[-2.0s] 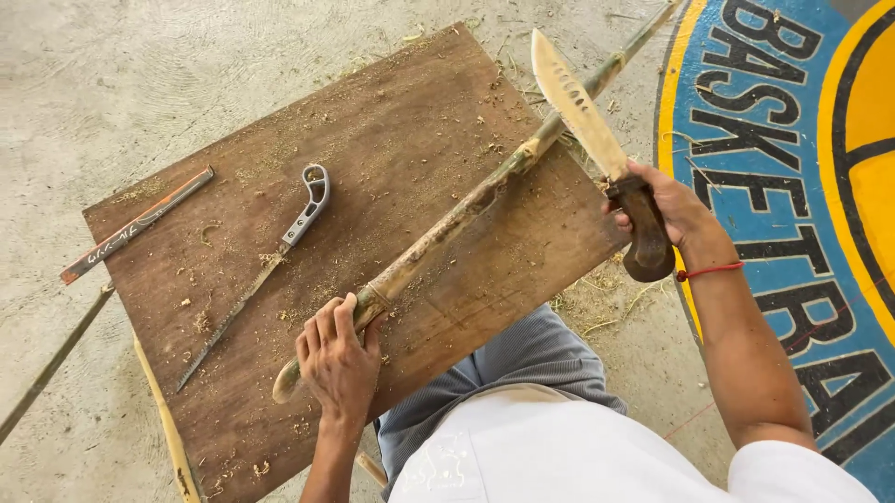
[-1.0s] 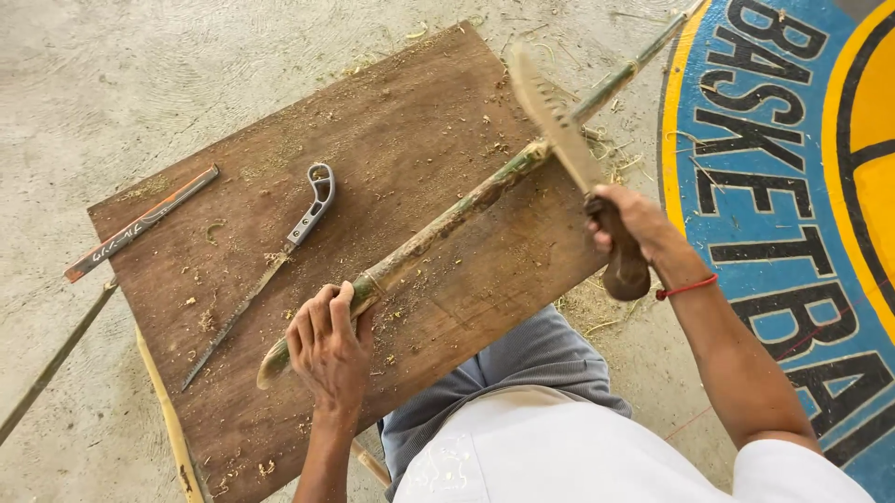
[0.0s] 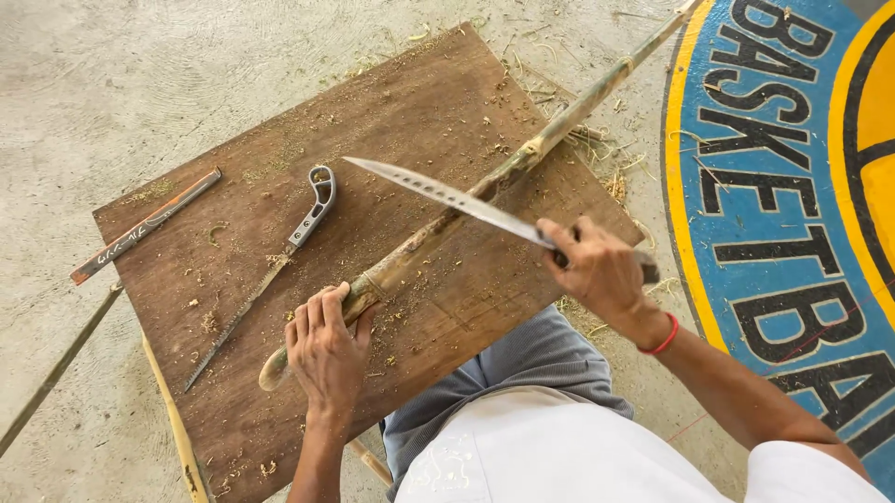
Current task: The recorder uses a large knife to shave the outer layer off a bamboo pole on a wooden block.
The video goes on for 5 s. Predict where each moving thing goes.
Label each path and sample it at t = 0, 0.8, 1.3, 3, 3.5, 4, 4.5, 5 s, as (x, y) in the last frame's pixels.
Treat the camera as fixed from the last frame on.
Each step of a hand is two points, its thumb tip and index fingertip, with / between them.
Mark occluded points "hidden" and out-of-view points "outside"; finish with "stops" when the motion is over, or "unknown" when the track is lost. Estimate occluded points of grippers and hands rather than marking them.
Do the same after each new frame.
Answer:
large knife with perforated blade: (492, 215) (594, 139) (647, 105) (718, 134) (649, 174) (584, 140) (629, 125) (659, 123)
partly shaved bamboo pole: (485, 189) (482, 185) (485, 172) hidden hidden (165, 67) (290, 251) (333, 282)
left hand: (377, 309)/(342, 290) (367, 305)/(337, 289) (356, 301)/(329, 309) unknown
right hand: (542, 249)/(545, 225) (621, 174)/(627, 164) (651, 137)/(609, 155) (698, 177)/(665, 164) (650, 230)/(635, 228) (618, 189)/(601, 202) (641, 178)/(647, 176) (674, 177)/(686, 175)

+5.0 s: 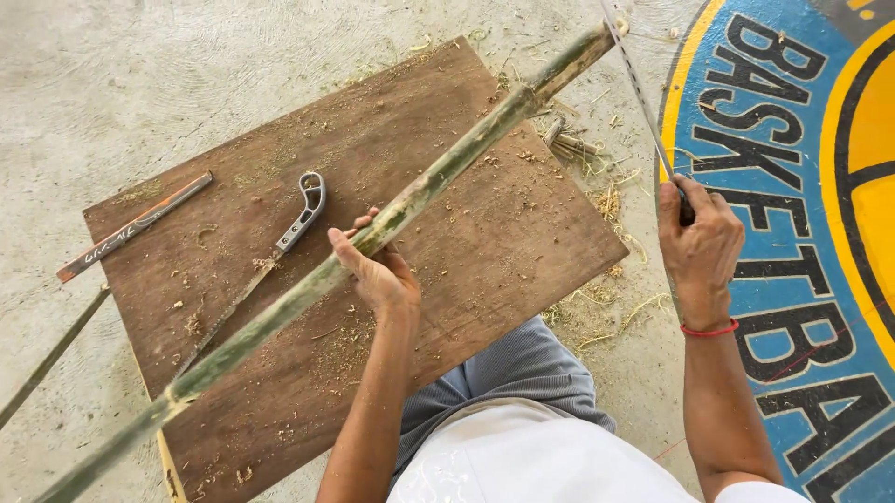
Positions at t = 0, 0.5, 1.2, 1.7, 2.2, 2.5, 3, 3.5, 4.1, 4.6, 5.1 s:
large knife with perforated blade: (653, 129) (629, 143) (607, 136) (603, 134) (586, 134) (552, 162) (566, 133) (527, 152) (546, 127) (543, 148) (606, 99)
partly shaved bamboo pole: (324, 277) (340, 278) (327, 254) (363, 264) (374, 266) (374, 266) (387, 267) (385, 261) (390, 271) (392, 280) (394, 278)
small hand saw with gray handle: (267, 265) (267, 265) (267, 265) (267, 265) (243, 233) (241, 204) stops
left hand: (333, 236)/(354, 232) (381, 219)/(426, 216) (349, 266)/(324, 228) (380, 271)/(358, 239) (287, 208)/(287, 192) (364, 218)/(341, 187) (403, 273)/(384, 244) (402, 276)/(383, 247) (402, 284)/(390, 250) (404, 287)/(394, 255) (391, 299)/(380, 263)
right hand: (667, 182)/(680, 181) (643, 181)/(654, 179) (618, 170)/(638, 167) (610, 155)/(629, 178) (598, 163)/(619, 180) (586, 185)/(609, 181) (578, 160)/(603, 164) (566, 167)/(594, 167) (569, 152)/(599, 156) (573, 170)/(594, 168) (619, 127)/(647, 140)

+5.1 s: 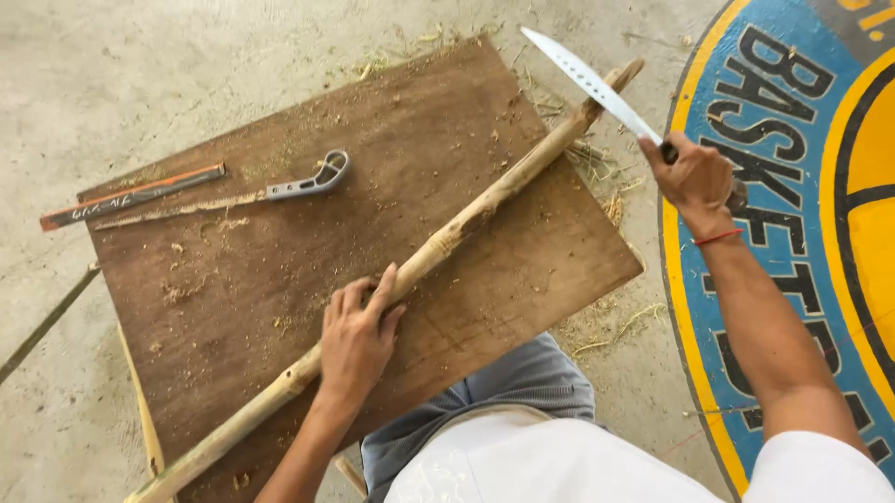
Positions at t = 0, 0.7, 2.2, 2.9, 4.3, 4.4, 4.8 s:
large knife with perforated blade: (622, 112) (560, 154) (599, 147) (578, 168) (608, 138) (648, 102) (642, 104)
left hand: (394, 307)/(384, 269) (366, 342)/(356, 307) (352, 334)/(338, 302) (350, 335)/(336, 304) (356, 337)/(350, 306) stops
right hand: (634, 142)/(660, 157) (581, 182)/(615, 190) (622, 178)/(647, 176) (600, 195)/(631, 201) (628, 173)/(652, 175) (655, 150)/(678, 167) (650, 151)/(669, 163)

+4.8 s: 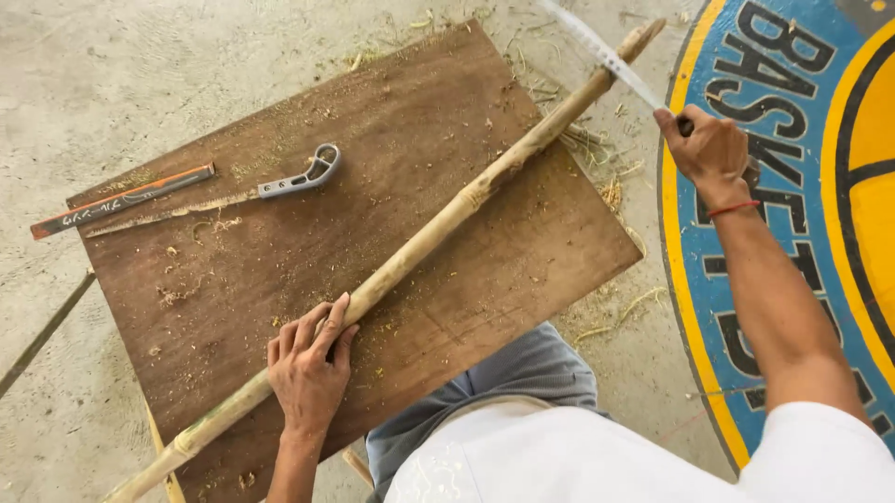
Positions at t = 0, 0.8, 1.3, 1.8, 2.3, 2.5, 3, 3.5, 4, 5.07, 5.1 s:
large knife with perforated blade: (638, 87) (570, 131) (553, 165) (598, 114) (596, 121) (582, 122) (624, 104) (573, 128) (551, 141) (557, 146) (544, 151)
left hand: (357, 333)/(345, 302) (351, 335)/(339, 305) (348, 331)/(325, 300) (346, 332)/(326, 301) (341, 335)/(322, 305) (345, 337)/(326, 305) (342, 332)/(323, 303) (341, 328)/(321, 303) (341, 325)/(321, 301) (337, 317)/(321, 297) (337, 318)/(321, 298)
right hand: (646, 135)/(667, 147) (607, 144)/(631, 148) (594, 190)/(616, 185) (620, 144)/(639, 156) (614, 147)/(636, 154) (610, 147)/(634, 154) (638, 135)/(664, 154) (603, 152)/(622, 160) (590, 154)/(610, 157) (595, 167)/(618, 171) (589, 172)/(610, 172)

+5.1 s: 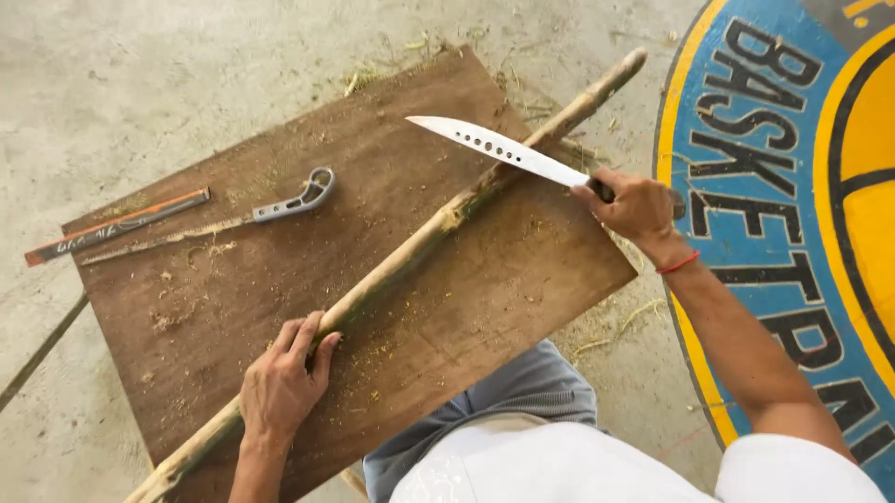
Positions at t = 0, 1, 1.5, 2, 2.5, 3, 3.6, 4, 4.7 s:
large knife with perforated blade: (540, 163) (566, 144) (552, 147) (593, 110) (574, 144) (519, 167) (575, 105) (576, 132) (581, 115)
partly shaved bamboo pole: (390, 270) (391, 276) (410, 270) (409, 276) (418, 276) (417, 263) (418, 264) (420, 273) (415, 267)
left hand: (334, 334)/(318, 314) (332, 330)/(319, 312) (336, 347)/(335, 323) (343, 356)/(338, 325) (359, 362)/(339, 328) (355, 360)/(342, 336) (348, 357)/(338, 346) (348, 356)/(338, 351) (353, 368)/(332, 355)
right hand: (584, 184)/(606, 184) (594, 169)/(614, 172) (584, 167)/(605, 167) (600, 142)/(623, 153) (595, 173)/(618, 179) (562, 185)/(586, 182) (589, 146)/(608, 159) (601, 150)/(619, 160) (600, 144)/(617, 155)

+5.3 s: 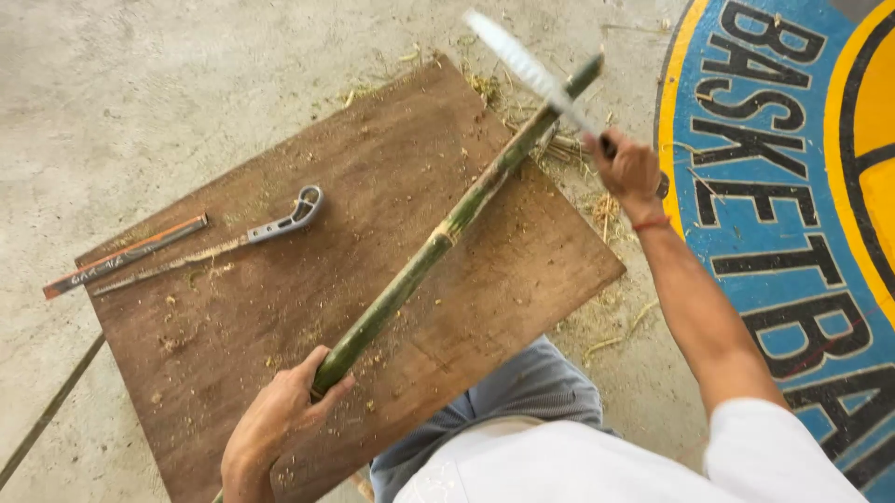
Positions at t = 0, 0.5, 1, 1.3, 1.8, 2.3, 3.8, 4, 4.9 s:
large knife with perforated blade: (562, 102) (553, 103) (546, 112) (603, 90) (501, 174) (550, 106) (513, 161) (549, 107) (559, 122)
partly shaved bamboo pole: (408, 275) (389, 273) (394, 279) stops
left hand: (351, 385)/(330, 380) (336, 370)/(323, 330) (339, 376)/(331, 319) (335, 381)/(327, 324) (342, 382)/(332, 332) (341, 381)/(331, 339) (345, 375)/(327, 342) (346, 377)/(330, 339) (341, 368)/(338, 347)
right hand: (580, 144)/(598, 159) (571, 136)/(591, 151) (567, 144)/(586, 152) (597, 133)/(613, 145) (550, 187)/(569, 181) (570, 152)/(585, 157) (559, 177)/(575, 175) (567, 162)/(583, 165) (592, 159)/(610, 165)

